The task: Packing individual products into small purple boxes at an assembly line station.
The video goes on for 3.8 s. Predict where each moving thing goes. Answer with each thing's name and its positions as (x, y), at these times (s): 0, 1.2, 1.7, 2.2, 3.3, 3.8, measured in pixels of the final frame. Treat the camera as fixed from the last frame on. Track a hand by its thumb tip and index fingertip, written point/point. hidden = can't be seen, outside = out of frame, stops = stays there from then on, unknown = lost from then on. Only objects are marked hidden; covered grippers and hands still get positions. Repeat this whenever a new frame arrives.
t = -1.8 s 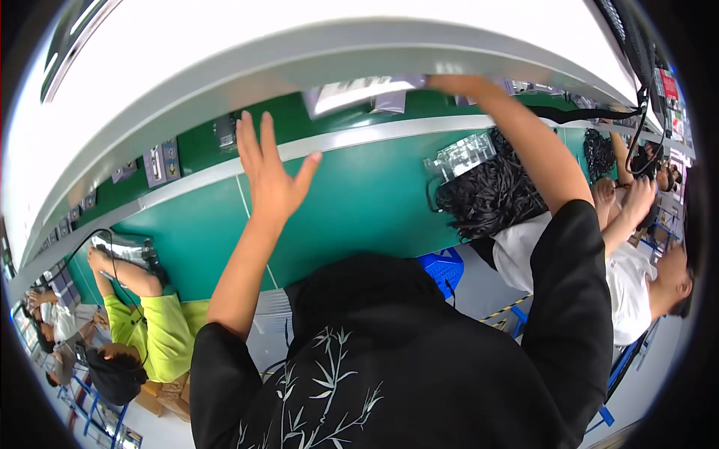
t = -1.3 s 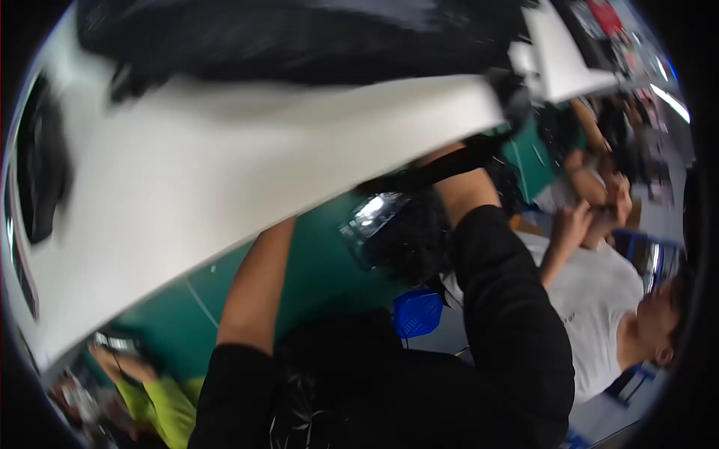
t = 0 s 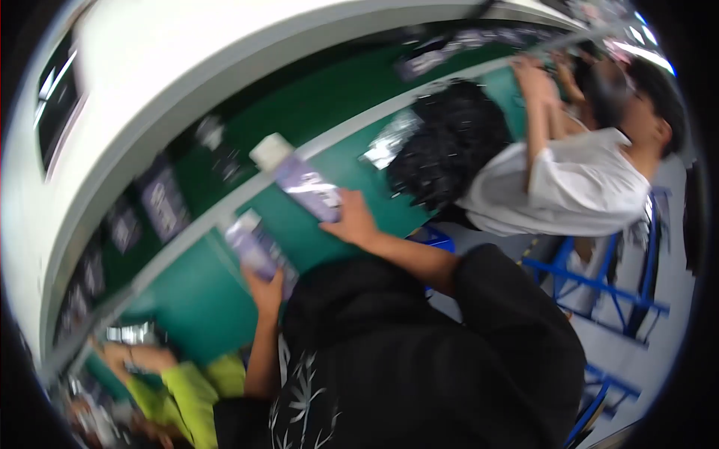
purple product box: (261, 253) (211, 310) stops
purple product box: (303, 185) (225, 294) stops
purple product box: hidden hidden hidden (175, 250) (229, 238) hidden
left hand: (278, 271)/(245, 258) (264, 286)/(223, 280) (211, 215)/(182, 208) (192, 273)/(159, 259) (224, 278)/(193, 248) (206, 212)/(185, 200)
right hand: (324, 224)/(337, 190) (231, 126)/(221, 116) (222, 83)/(235, 34) (261, 87)/(261, 50) (266, 186)/(254, 180) (420, 8)/(385, 4)

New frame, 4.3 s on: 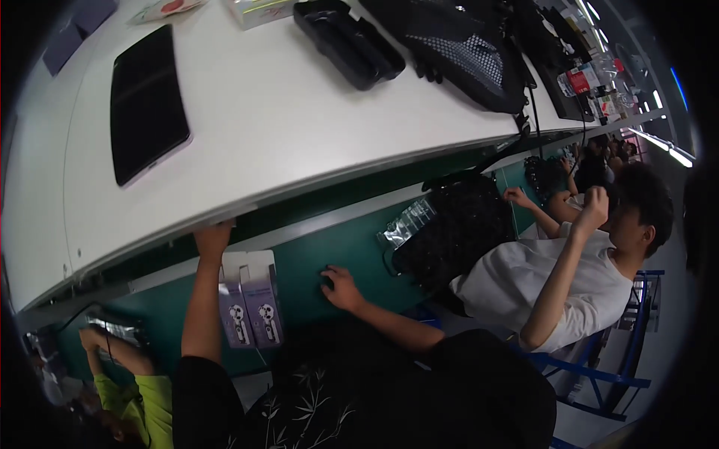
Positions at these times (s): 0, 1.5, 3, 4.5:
purple product box: hidden (134, 218) (305, 282) (274, 300)
purple product box: hidden (191, 197) (330, 269) (302, 292)
left hand: (227, 220)/(209, 197) (147, 217)/(134, 211) (308, 292)/(294, 283) (170, 283)/(158, 281)
right hand: (323, 286)/(322, 271) (235, 240)/(252, 221) (328, 273)/(333, 255) (229, 236)/(229, 226)

